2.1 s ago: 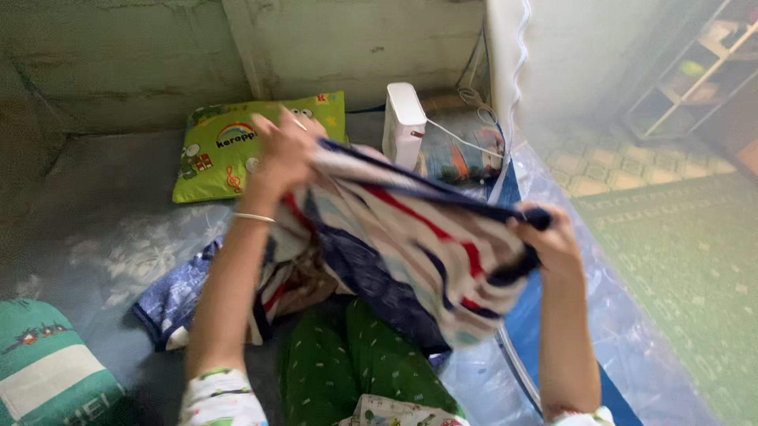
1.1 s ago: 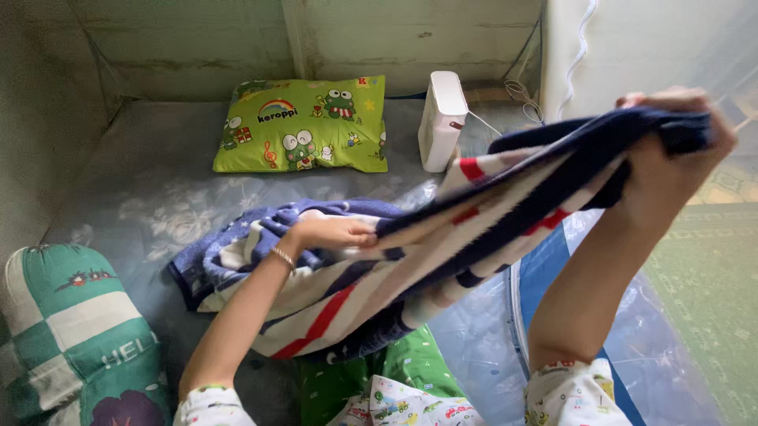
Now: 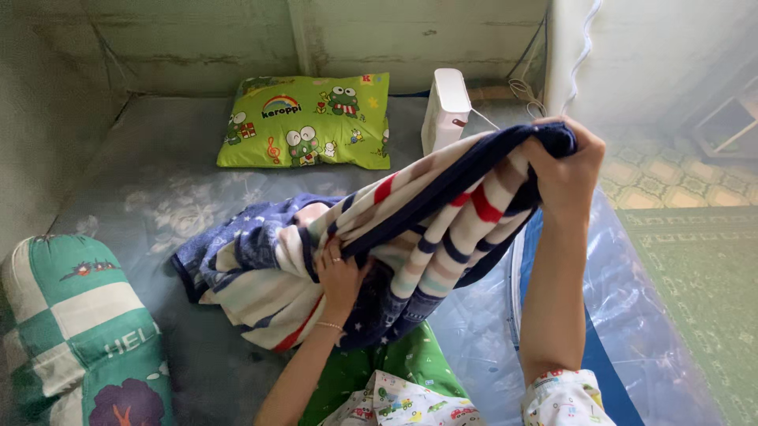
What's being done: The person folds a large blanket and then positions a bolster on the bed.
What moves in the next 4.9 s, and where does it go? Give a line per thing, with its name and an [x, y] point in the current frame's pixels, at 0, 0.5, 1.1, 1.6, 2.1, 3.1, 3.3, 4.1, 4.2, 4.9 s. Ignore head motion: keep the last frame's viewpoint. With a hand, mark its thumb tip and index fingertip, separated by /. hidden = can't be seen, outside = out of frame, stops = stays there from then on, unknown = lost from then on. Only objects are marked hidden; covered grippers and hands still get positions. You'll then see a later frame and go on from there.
striped navy, white and red blanket: [385, 243] [408, 247] [409, 262] [388, 258] [339, 135] [337, 237] [336, 158] [367, 236] [368, 239] [358, 257]
left hand: [371, 258]/[346, 248] [360, 333]/[345, 303] [283, 323]/[285, 312] [246, 261]/[250, 231] unknown
right hand: [531, 141]/[535, 134] [650, 126]/[660, 124] [670, 145]/[689, 139] [591, 117]/[600, 107] outside [520, 174]/[504, 179] [627, 136]/[609, 98] [566, 266]/[550, 265] [575, 274]/[559, 271] [530, 296]/[541, 298]

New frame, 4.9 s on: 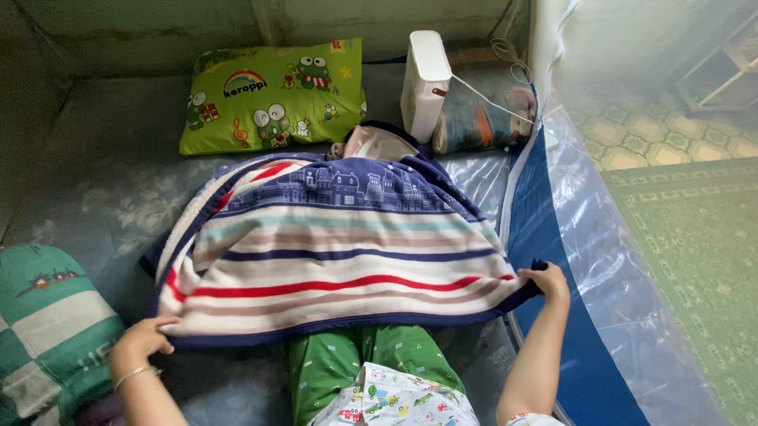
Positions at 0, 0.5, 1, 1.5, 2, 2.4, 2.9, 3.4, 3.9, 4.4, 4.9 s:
striped navy, white and red blanket: [338, 243] [340, 241] [324, 214] [321, 208] [328, 193] [323, 227] [328, 230] [320, 216] [324, 237] [329, 231] [306, 208]
left hand: [165, 334]/[179, 311] [302, 201]/[297, 182] [335, 261]/[343, 241] [315, 169]/[315, 158] [225, 145]/[222, 148] [184, 193]/[182, 201] [297, 178]/[305, 165] [89, 170]/[95, 166] [189, 205]/[159, 197] [250, 171]/[242, 170] [21, 151]/[25, 159]
right hand: [516, 268]/[527, 268] [429, 206]/[435, 195] [377, 146]/[385, 130] [365, 142]/[356, 128] [462, 127]/[461, 114] [441, 191]/[447, 178] [349, 205]/[341, 190] [444, 162]/[442, 146] [331, 213]/[326, 175] [341, 187]/[328, 176] [416, 158]/[409, 144]

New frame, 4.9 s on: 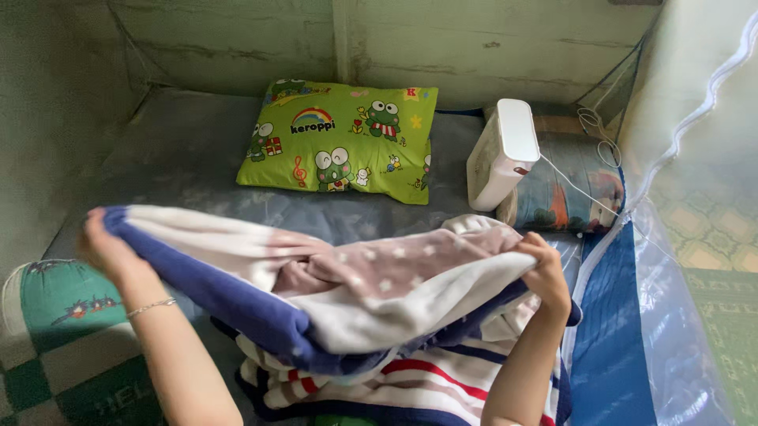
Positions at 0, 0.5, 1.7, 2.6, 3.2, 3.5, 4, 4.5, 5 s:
striped navy, white and red blanket: [379, 314] [378, 315] [402, 312] [405, 314] [409, 312] [407, 309] [403, 327] [416, 370] [411, 354]
left hand: [103, 210]/[105, 213] [136, 210]/[139, 210] [281, 234]/[249, 194] [347, 374]/[338, 364] [325, 347]/[331, 350] [324, 323]/[337, 313] [195, 341]/[195, 351] [297, 380]/[278, 379] [257, 353]/[245, 343]
right hand: [512, 268]/[507, 252] [394, 303]/[385, 263] [310, 393]/[303, 367] [366, 336]/[355, 326] [392, 312]/[386, 303] [400, 315]/[393, 304] [392, 313]/[390, 303] [367, 355]/[372, 288] [369, 266]/[365, 252]

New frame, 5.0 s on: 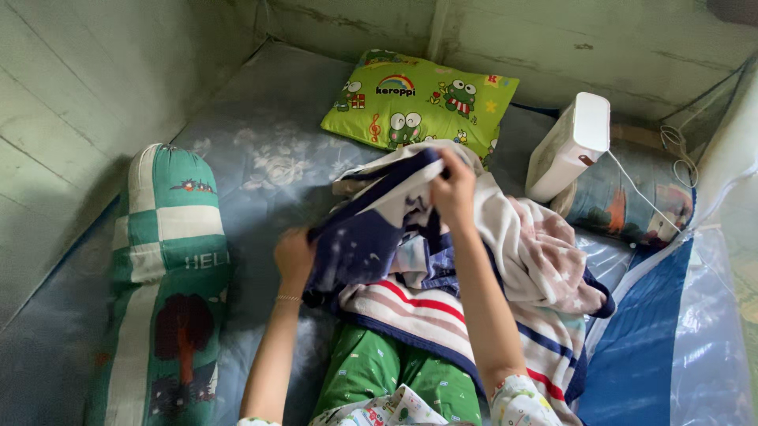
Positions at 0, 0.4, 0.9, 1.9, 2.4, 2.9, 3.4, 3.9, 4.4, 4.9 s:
left hand: [316, 237]/[308, 226] [294, 275]/[288, 282] [277, 205]/[290, 181] [373, 283]/[371, 257] [379, 282]/[379, 270] [356, 288]/[354, 284] [383, 280]/[382, 261] [379, 259]/[380, 252] [375, 275]/[378, 253] [304, 254]/[306, 247]
right hand: [429, 171]/[428, 158] [474, 152]/[470, 136] [394, 208]/[386, 194] [367, 279]/[365, 263] [398, 301]/[392, 269] [435, 349]/[435, 336] [451, 200]/[448, 194] [387, 252]/[382, 244] [377, 282]/[375, 264] [390, 285]/[394, 256]

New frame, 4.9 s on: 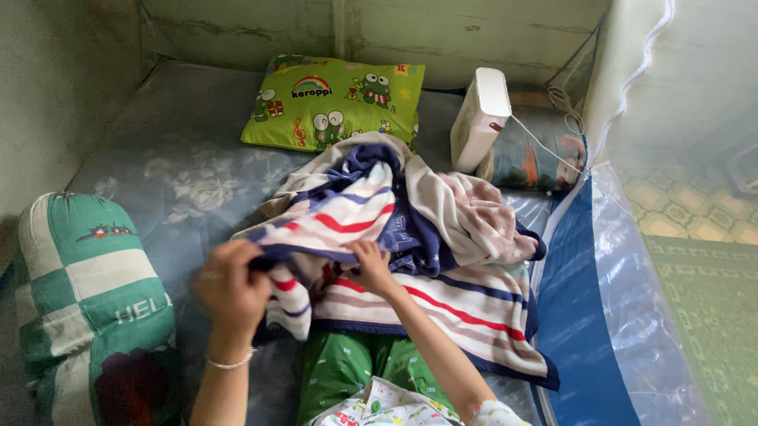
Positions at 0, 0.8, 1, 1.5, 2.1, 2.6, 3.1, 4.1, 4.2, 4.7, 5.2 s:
striped navy, white and red blanket: [397, 243] [372, 249] [363, 250] [384, 255] [412, 249] [378, 240] [383, 246] [374, 239] stops
left hand: [248, 259]/[249, 251] [41, 302]/[11, 302] [25, 302]/outside [185, 234]/[168, 223] [440, 259]/[435, 245] [437, 301]/[434, 281] [434, 294]/[425, 274] [360, 280]/[357, 270] [360, 282]/[357, 274] [362, 280]/[371, 280] [359, 284]/[357, 274]
right hand: [346, 277]/[344, 249] [340, 213]/[342, 201] [393, 159]/[384, 150] [356, 260]/[342, 235] [478, 314]/[479, 307] [525, 357]/[538, 363] [531, 343]/[533, 353] [371, 291]/[376, 276] [368, 301]/[375, 282] [360, 292]/[365, 280] [407, 228]/[400, 226]

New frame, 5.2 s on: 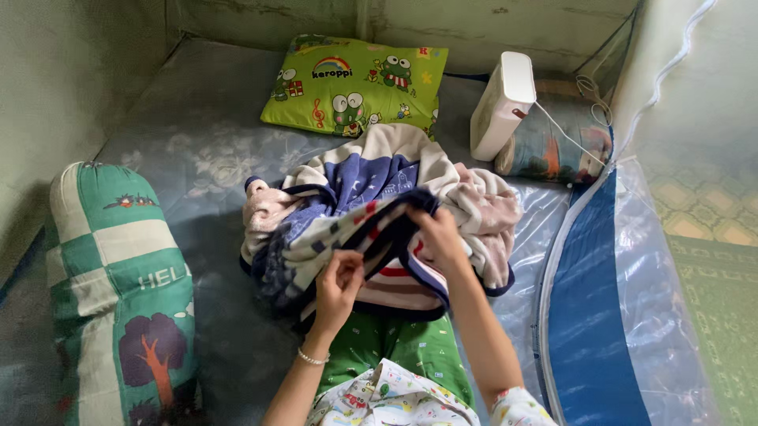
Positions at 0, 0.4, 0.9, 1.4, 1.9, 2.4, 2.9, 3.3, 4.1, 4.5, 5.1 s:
striped navy, white and red blanket: [379, 225] [376, 207] [376, 215] [384, 216] [380, 217] [381, 228] [382, 217] [382, 219] [380, 220] [382, 219] [394, 232]
left hand: [361, 266]/[359, 257] [355, 276]/[345, 261] [331, 270]/[314, 260] [256, 262]/[250, 259] [334, 293]/[327, 278] [298, 224]/[281, 208] [403, 259]/[391, 219] [329, 224]/[329, 223] [454, 301]/[452, 268] [437, 296]/[436, 277] [322, 251]/[311, 237]
right hand: [412, 214]/[405, 212] [495, 144]/[490, 140] [488, 147]/[482, 146] [511, 133]/[502, 130] [517, 145]/[516, 132] [463, 188]/[464, 197] [419, 226]/[409, 225] [501, 248]/[487, 242] [468, 279]/[453, 276] [462, 284]/[453, 284] [621, 299]/[613, 298]

